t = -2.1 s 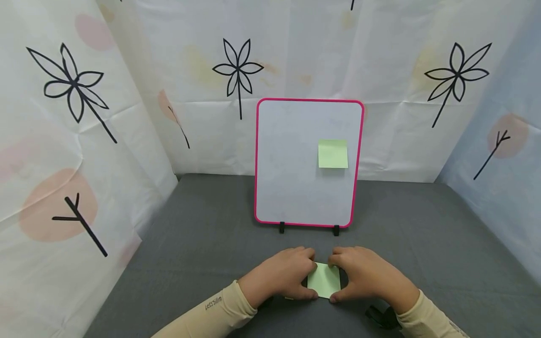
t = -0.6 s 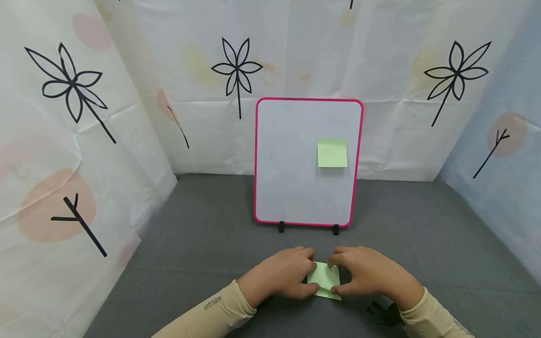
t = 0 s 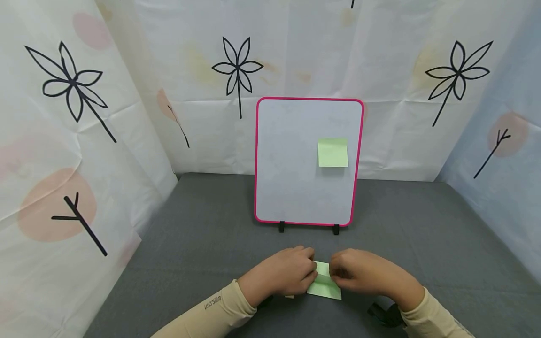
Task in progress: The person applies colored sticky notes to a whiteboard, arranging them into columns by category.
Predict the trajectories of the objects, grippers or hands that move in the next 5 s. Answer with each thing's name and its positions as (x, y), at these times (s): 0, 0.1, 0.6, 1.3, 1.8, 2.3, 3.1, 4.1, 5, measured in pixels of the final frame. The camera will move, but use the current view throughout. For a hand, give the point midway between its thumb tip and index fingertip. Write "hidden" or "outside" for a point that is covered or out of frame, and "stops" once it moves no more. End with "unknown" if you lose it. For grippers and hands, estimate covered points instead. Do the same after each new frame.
light green square sticky note: (324, 271) (324, 271) (324, 271) (327, 270) (330, 268) (331, 266) (331, 265) (331, 262) (332, 259)
left hand: (310, 279) (311, 279) (314, 276) (324, 269) (324, 287) (325, 293) (315, 296) stops
right hand: (339, 282) (340, 282) (337, 283) (334, 275) (335, 272) (336, 271) (337, 268) (340, 265) (342, 262)

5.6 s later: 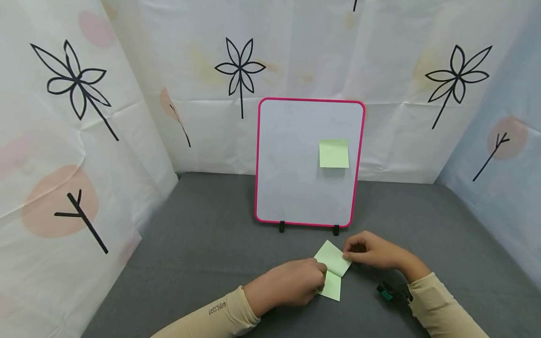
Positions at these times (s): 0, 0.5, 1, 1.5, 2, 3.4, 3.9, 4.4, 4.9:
light green square sticky note: (333, 258) (334, 257) (335, 255) (338, 251) (342, 244) (338, 206) (330, 185) (333, 178) (334, 178)
left hand: (314, 293) (314, 293) (313, 293) (313, 293) (313, 293) (321, 289) (319, 282) (315, 261) (321, 250)
right hand: (344, 260) (346, 259) (349, 257) (352, 253) (356, 247) (353, 211) (346, 189) (348, 180) (349, 181)

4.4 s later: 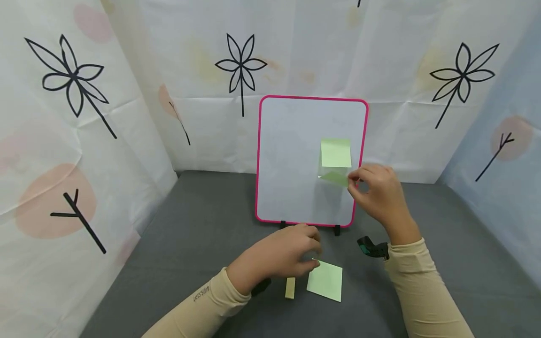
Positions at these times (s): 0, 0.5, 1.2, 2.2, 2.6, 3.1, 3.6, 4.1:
light green square sticky note: (336, 178) (336, 178) (333, 181) (333, 186) (333, 185) (332, 187) (331, 189) (330, 192)
left hand: (317, 263) (324, 251) (323, 234) (325, 192) (326, 192) (326, 193) (323, 194) (321, 197)
right hand: (351, 181) (352, 181) (349, 184) (344, 190) (343, 193) (341, 198) (339, 203) (336, 208)

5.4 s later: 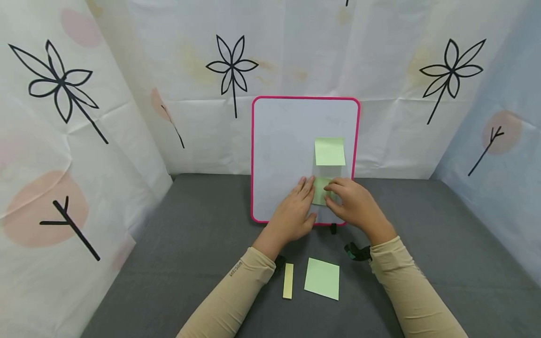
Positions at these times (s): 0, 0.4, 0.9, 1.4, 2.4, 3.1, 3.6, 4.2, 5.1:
right hand: (325, 196) (321, 193) (318, 190) (318, 191) (320, 193) (328, 193) (335, 193) (340, 192) (342, 190)

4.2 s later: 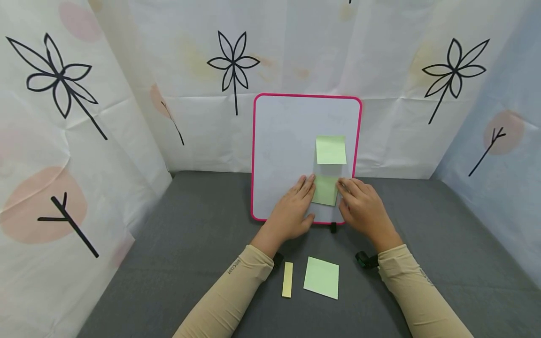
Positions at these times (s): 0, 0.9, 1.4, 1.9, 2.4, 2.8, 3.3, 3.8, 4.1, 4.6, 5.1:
left hand: (314, 200) (313, 201) (313, 201) (313, 201) (313, 201) (312, 204) (309, 206) (295, 223) (289, 233) (285, 247) (285, 261)
right hand: (341, 191) (343, 190) (337, 191) (342, 190) (342, 190) (337, 191) (327, 195) (312, 210) (305, 224) (303, 242) (296, 258)

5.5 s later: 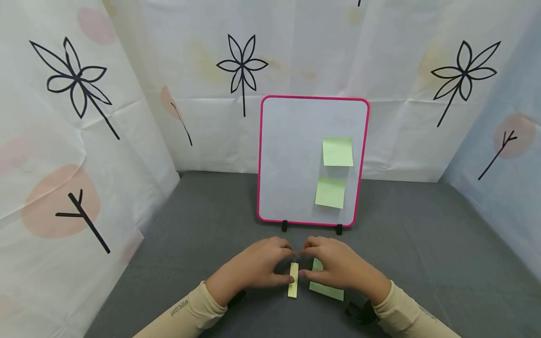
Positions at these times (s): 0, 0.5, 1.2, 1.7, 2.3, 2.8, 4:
left hand: (293, 271) (293, 279) stops
right hand: (299, 268) (295, 276) (294, 280) stops

